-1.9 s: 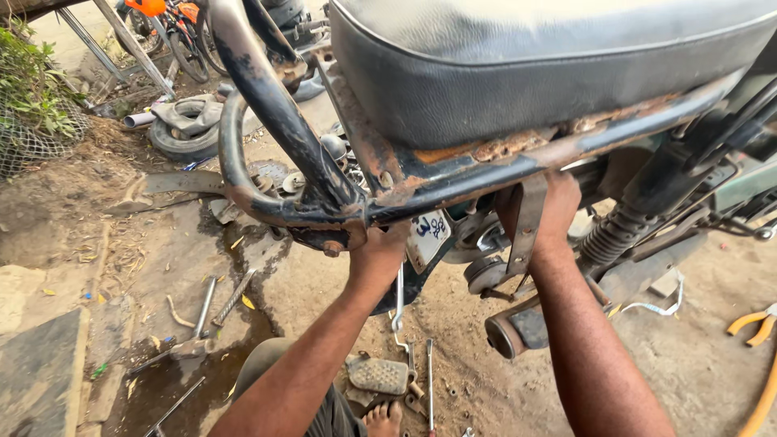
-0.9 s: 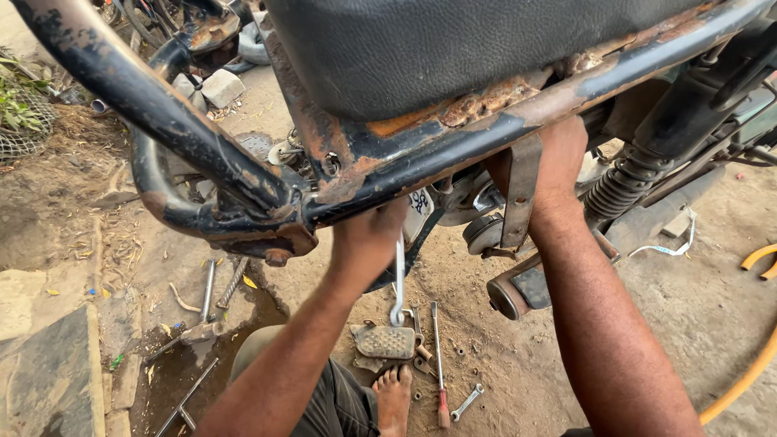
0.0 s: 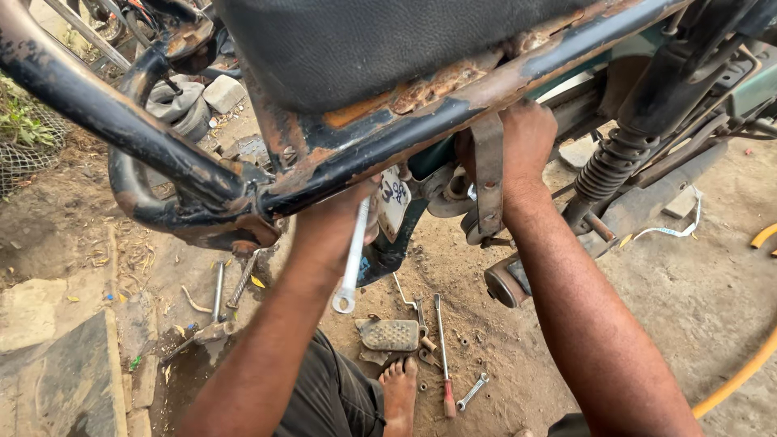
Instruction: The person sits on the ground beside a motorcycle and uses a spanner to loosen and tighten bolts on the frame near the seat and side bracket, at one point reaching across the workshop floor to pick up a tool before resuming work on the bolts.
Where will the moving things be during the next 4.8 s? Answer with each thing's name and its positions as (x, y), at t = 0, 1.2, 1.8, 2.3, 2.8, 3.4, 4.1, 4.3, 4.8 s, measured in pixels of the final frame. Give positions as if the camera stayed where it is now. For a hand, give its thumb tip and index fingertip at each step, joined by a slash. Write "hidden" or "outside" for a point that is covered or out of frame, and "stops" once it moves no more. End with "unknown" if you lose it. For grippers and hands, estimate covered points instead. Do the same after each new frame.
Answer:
long silver ring spanner: (356, 249) hidden (322, 163) (320, 169) (314, 198) (344, 235) (386, 259) (379, 246) (398, 254)
small orange-handled screwdriver: hidden hidden hidden hidden hidden hidden (650, 337) outside outside
right hand: (492, 110)/(499, 108) (422, 109)/(437, 104) (422, 109)/(445, 85) (420, 108)/(452, 78) (424, 105)/(454, 73) (450, 99)/(479, 81) (581, 195)/(611, 173) outside outside

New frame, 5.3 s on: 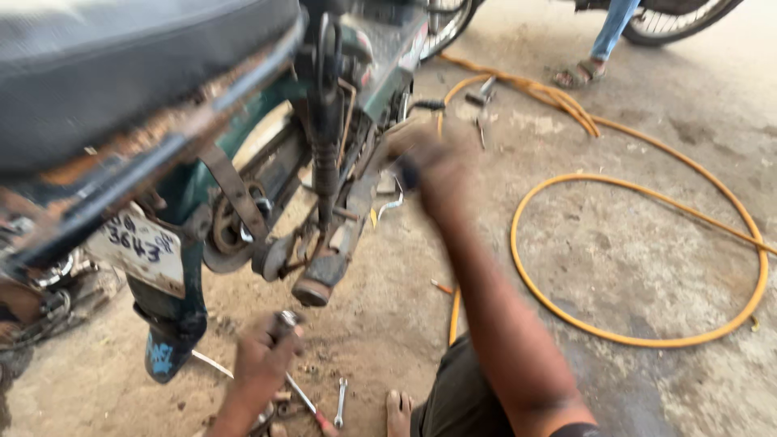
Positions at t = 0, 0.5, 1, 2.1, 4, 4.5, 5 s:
long silver ring spanner: (284, 330) outside outside (32, 397) hidden hidden hidden
small blue box: (409, 172) (157, 431) hidden hidden hidden hidden hidden
left hand: (297, 331)/(299, 318) (181, 417)/(177, 401) outside (49, 398)/(34, 373) unknown
right hand: (402, 146)/(396, 143) outside/(166, 369) (246, 328)/(218, 319) (304, 385)/(291, 359) (345, 338)/(340, 312) (385, 315)/(389, 296) (353, 398)/(351, 399)

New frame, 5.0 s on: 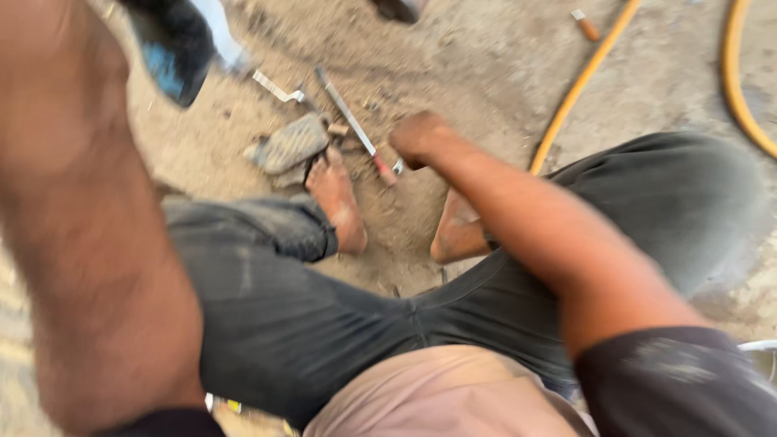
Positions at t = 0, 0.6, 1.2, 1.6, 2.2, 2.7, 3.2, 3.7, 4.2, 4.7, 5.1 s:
small orange-handled screwdriver: (585, 24) (585, 24) (585, 24) (569, 36) outside outside hidden hidden hidden hidden hidden
right hand: (417, 151)/(414, 149) (448, 80)/(461, 63) (574, 35)/outside (571, 31)/(581, 27) outside outside outside outside outside outside outside

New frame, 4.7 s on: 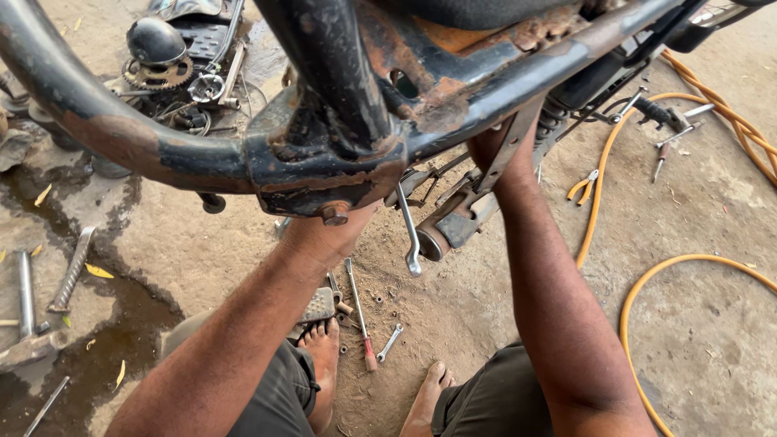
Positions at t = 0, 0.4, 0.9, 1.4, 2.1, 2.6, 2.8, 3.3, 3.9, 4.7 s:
long silver ring spanner: (406, 218) (381, 218) (386, 218) (356, 226) (343, 226) (356, 218) (352, 217) (391, 220) (375, 217) (364, 218)
left hand: (385, 166)/(385, 157) (365, 183)/(387, 168) (380, 140)/(378, 129) (346, 140)/(337, 127) (314, 118)/(305, 105) (327, 133)/(318, 121) (316, 142)/(307, 130) (353, 144)/(358, 142) (372, 142)/(370, 136) (371, 121)/(364, 113)
right hand: (475, 93)/(492, 81) (492, 92)/(518, 64) (499, 78)/(493, 74) (492, 57)/(488, 65) (474, 68)/(478, 62) (447, 75)/(491, 39) (453, 78)/(492, 40) (486, 60)/(489, 58) (482, 62)/(483, 61) (476, 51)/(467, 55)

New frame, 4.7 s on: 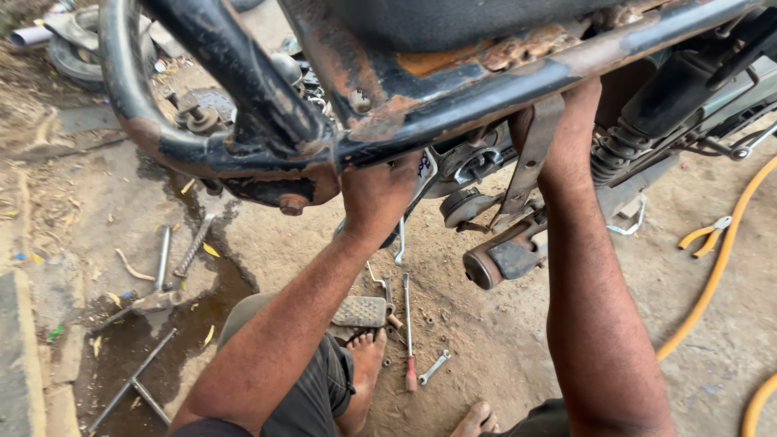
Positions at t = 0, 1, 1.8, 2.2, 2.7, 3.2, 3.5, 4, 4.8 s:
long silver ring spanner: (402, 231) (344, 195) (367, 215) (380, 226) (385, 221) (369, 218) (386, 214) (383, 218) (343, 202)
left hand: (418, 140)/(413, 133) (367, 117)/(372, 119) (391, 123)/(382, 125) (392, 131)/(388, 139) (385, 148)/(384, 163) (380, 131)/(378, 118) (389, 151)/(387, 164) (386, 150)/(388, 149) (374, 114)/(384, 131)
right hand: (541, 74)/(534, 78) (501, 86)/(523, 70) (495, 70)/(511, 71) (491, 75)/(512, 73) (490, 74)/(515, 75) (482, 76)/(508, 71) (487, 71)/(514, 69) (482, 73)/(506, 68) (482, 73)/(500, 73)

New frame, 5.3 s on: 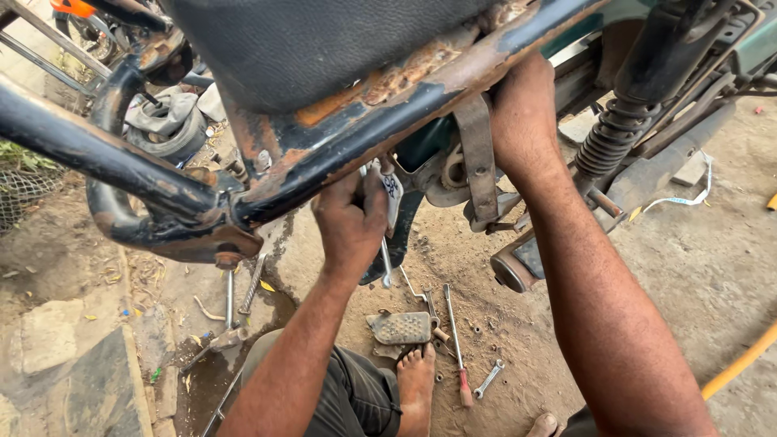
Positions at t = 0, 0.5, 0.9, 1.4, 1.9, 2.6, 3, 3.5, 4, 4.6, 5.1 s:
long silver ring spanner: (381, 237) (310, 210) (377, 233) (338, 245) (383, 233) (371, 244) (330, 240) (308, 228) (310, 230) (312, 232) hidden
left hand: (371, 177)/(372, 178) (333, 144)/(349, 152) (374, 179)/(378, 185) (352, 170)/(351, 172) (375, 182)/(374, 186) (361, 182)/(364, 190) (347, 175)/(352, 176) (340, 146)/(359, 158) (373, 186)/(372, 178) (350, 161)/(362, 165) (368, 184)/(367, 169)
right hand: (464, 79)/(482, 70) (460, 84)/(478, 77) (461, 83)/(482, 81) (465, 87)/(476, 80) (471, 85)/(487, 76) (467, 92)/(478, 73) (463, 92)/(477, 81) (475, 91)/(490, 78) (491, 78)/(500, 64) (492, 53)/(496, 43) (489, 71)/(519, 46)

